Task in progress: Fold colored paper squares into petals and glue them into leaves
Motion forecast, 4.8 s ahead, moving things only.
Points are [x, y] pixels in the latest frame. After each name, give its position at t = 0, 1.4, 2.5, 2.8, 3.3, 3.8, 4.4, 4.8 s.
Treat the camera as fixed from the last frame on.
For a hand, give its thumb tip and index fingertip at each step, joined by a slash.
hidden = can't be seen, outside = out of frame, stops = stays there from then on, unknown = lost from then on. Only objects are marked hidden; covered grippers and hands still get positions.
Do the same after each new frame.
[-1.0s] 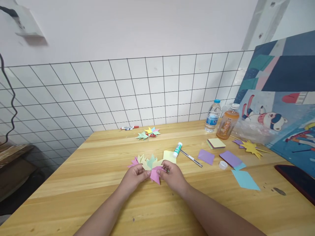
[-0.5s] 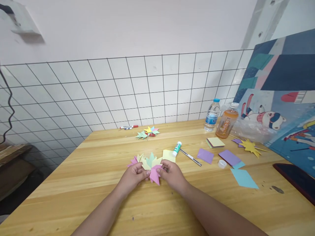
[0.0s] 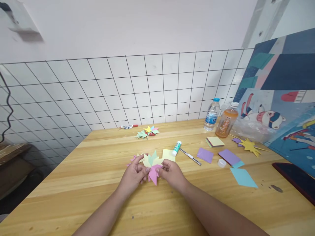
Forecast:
pink, yellow and green paper leaf: [153, 166] [157, 164] [157, 166] [158, 166] [157, 165] [150, 158] stops
left hand: [151, 166]/[148, 156] [152, 170]/[150, 174] [154, 172]/[153, 176] [154, 173]/[154, 177] [151, 170]/[152, 170] [146, 165]/[147, 166] [149, 167]/[149, 168] [148, 167]/[148, 168]
right hand: [155, 169]/[156, 168] [157, 164]/[159, 164] [157, 167]/[156, 167] [158, 166]/[159, 170] [157, 169]/[158, 158] [160, 165]/[162, 152] [161, 166]/[158, 155] [162, 166]/[158, 155]

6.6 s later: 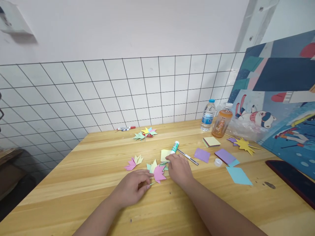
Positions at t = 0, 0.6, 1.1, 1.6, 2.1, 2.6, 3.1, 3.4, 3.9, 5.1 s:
pink, yellow and green paper leaf: [157, 171] [155, 177] [152, 178] [152, 178] [152, 178] [151, 177] [154, 168] [152, 169] [149, 168] [144, 164]
thin pale green paper stem: [151, 185] [146, 180] [143, 169] [138, 165] [140, 163] [139, 164] [139, 165] [142, 176] [142, 171] hidden
green folded paper petal: [165, 167] [163, 168] [162, 167] [163, 166] [171, 161] [177, 156] stops
left hand: [148, 185]/[151, 188] [146, 180]/[148, 182] [142, 171]/[142, 174] [138, 166]/[137, 168] [140, 167]/[140, 163] [139, 167]/[140, 166] [140, 165]/[140, 166] [142, 176]/[142, 177] [146, 173]/[146, 174] [143, 165]/[141, 159]
right hand: [171, 164]/[166, 159] [172, 165]/[164, 162] [167, 167]/[164, 165] [168, 164]/[164, 163] [171, 156]/[166, 155] [157, 187]/[157, 172] [160, 172]/[158, 165] [158, 173]/[156, 167] [160, 171]/[157, 163] [155, 172]/[153, 171]

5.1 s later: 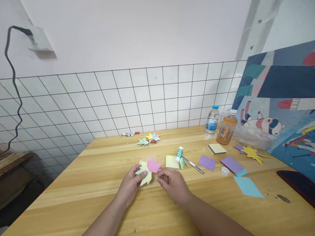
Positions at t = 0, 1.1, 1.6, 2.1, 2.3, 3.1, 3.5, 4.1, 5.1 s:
pink, yellow and green paper leaf: [149, 170] [151, 178] [145, 173] [152, 190] [152, 190] [146, 172] [146, 172] [148, 174] [149, 173]
thin pale green paper stem: hidden [156, 179] [158, 172] [155, 179] [155, 179] [155, 179] [160, 169] [154, 177] [155, 177]
left hand: [148, 172]/[145, 166] [154, 178]/[150, 171] [144, 172]/[139, 167] [143, 190]/[147, 192] [148, 191]/[149, 191] [147, 172]/[144, 166] [145, 170]/[144, 167] [147, 170]/[147, 167] [148, 173]/[148, 168]
right hand: [160, 179]/[158, 179] [160, 180]/[158, 181] [166, 175]/[163, 168] [163, 180]/[157, 170] [162, 179]/[157, 172] [160, 184]/[161, 172] [166, 173]/[165, 175] [161, 178]/[161, 181] [161, 177]/[162, 180]

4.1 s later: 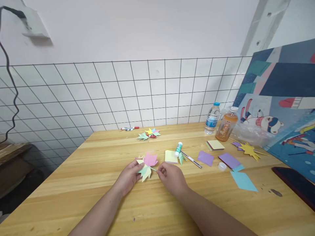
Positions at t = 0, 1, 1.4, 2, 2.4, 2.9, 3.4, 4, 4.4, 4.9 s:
pink, yellow and green paper leaf: [147, 167] [148, 166] [148, 167] [154, 171] [154, 171] [155, 172] [154, 172] [151, 175] stops
thin pale green paper stem: [154, 169] [155, 169] [155, 170] [158, 163] [161, 161] [162, 162] [161, 165] [159, 176] stops
left hand: [146, 163]/[147, 160] [148, 166]/[148, 162] [148, 166]/[148, 160] [150, 166]/[145, 151] [137, 167]/[138, 166] [147, 178]/[150, 168] [152, 182]/[152, 174] [146, 178]/[149, 171] [146, 178]/[151, 170] [148, 179]/[152, 171]
right hand: [160, 171]/[160, 173] [160, 171]/[161, 173] [161, 171]/[161, 173] [165, 166]/[163, 164] [165, 166]/[162, 165] [165, 167]/[162, 162] [166, 167]/[160, 166] [165, 175]/[159, 176] [163, 177]/[159, 179] [165, 173]/[164, 176]

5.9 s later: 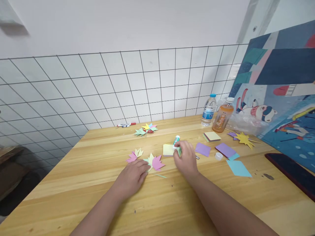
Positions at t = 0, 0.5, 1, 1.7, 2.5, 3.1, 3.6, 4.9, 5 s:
pink, yellow and green paper leaf: [154, 163] [157, 165] [162, 165] [159, 170] [164, 166] [161, 166] [154, 162] [157, 164] [157, 164]
thin pale green paper stem: [161, 176] [161, 176] [161, 176] [161, 176] [161, 176] [161, 176] [161, 176] [161, 164] [161, 164]
green and white glue stick: [176, 142] [179, 148] [174, 149] [162, 160] [175, 147] [187, 138] stops
left hand: [146, 172]/[153, 169] [151, 176]/[157, 170] [158, 184]/[161, 171] [161, 186]/[163, 170] [159, 185]/[162, 172] [157, 184]/[159, 171] [152, 177]/[154, 168] [156, 179]/[159, 164] [156, 179]/[160, 164]
right hand: [178, 151]/[174, 146] [183, 149]/[176, 145] [170, 148]/[172, 145] [159, 162]/[162, 161] [178, 143]/[178, 146] [186, 142]/[187, 136] [176, 150]/[174, 145] [166, 163]/[163, 164] [165, 163]/[163, 165]

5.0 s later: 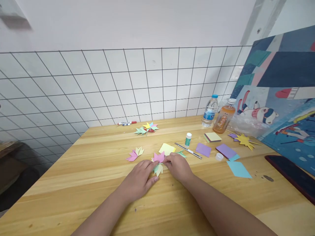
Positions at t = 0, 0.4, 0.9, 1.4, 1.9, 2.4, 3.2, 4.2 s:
pink, yellow and green paper leaf: [158, 163] [158, 163] [158, 163] [154, 165] [157, 164] [156, 165] [152, 169] [154, 174]
thin pale green paper stem: [162, 163] [162, 163] [163, 162] [160, 161] [160, 166] [161, 169] [161, 173] hidden
left hand: [156, 177]/[160, 163] [158, 176]/[162, 166] [154, 170]/[160, 163] [131, 151]/[134, 150] [151, 170]/[157, 165] [153, 169]/[158, 167] [145, 160]/[145, 157] [150, 172]/[151, 168]
right hand: [166, 162]/[163, 164] [166, 162]/[162, 163] [169, 162]/[167, 164] [166, 161]/[164, 161] [166, 166]/[163, 169] [165, 165]/[164, 165] [161, 169]/[160, 158] [163, 174]/[163, 178]

